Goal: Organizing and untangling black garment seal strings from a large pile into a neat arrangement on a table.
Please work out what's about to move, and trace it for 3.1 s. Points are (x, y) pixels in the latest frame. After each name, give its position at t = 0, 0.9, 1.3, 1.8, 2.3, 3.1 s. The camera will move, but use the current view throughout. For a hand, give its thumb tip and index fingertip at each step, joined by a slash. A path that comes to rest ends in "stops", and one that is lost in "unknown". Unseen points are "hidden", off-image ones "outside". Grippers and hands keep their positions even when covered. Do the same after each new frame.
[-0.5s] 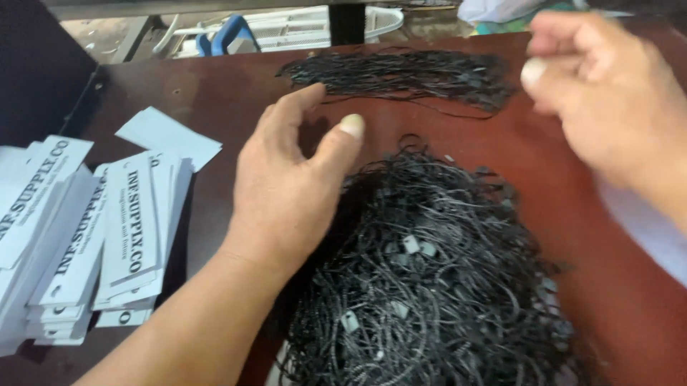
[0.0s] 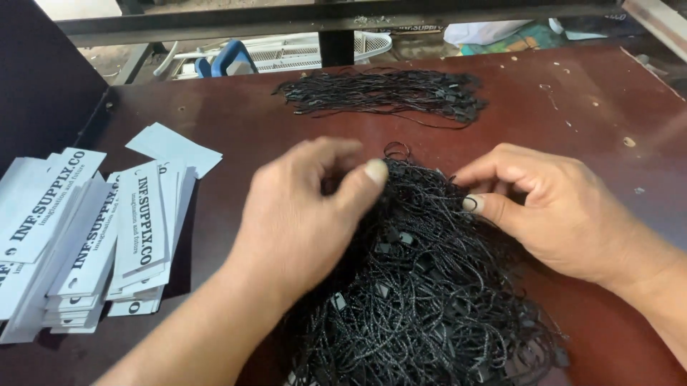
single black seal string: hidden (485, 185) (480, 173) (491, 184) (478, 166) (394, 129)
left hand: (378, 164)/(362, 150) (332, 157)/(346, 156) (345, 172)/(355, 164) (356, 183)/(362, 166) (448, 202)/(396, 112) (304, 126)/(313, 137)
right hand: (472, 200)/(457, 191) (505, 178)/(497, 190) (508, 175)/(512, 166) (514, 179)/(512, 162) (517, 137)/(521, 130) (475, 126)/(469, 127)

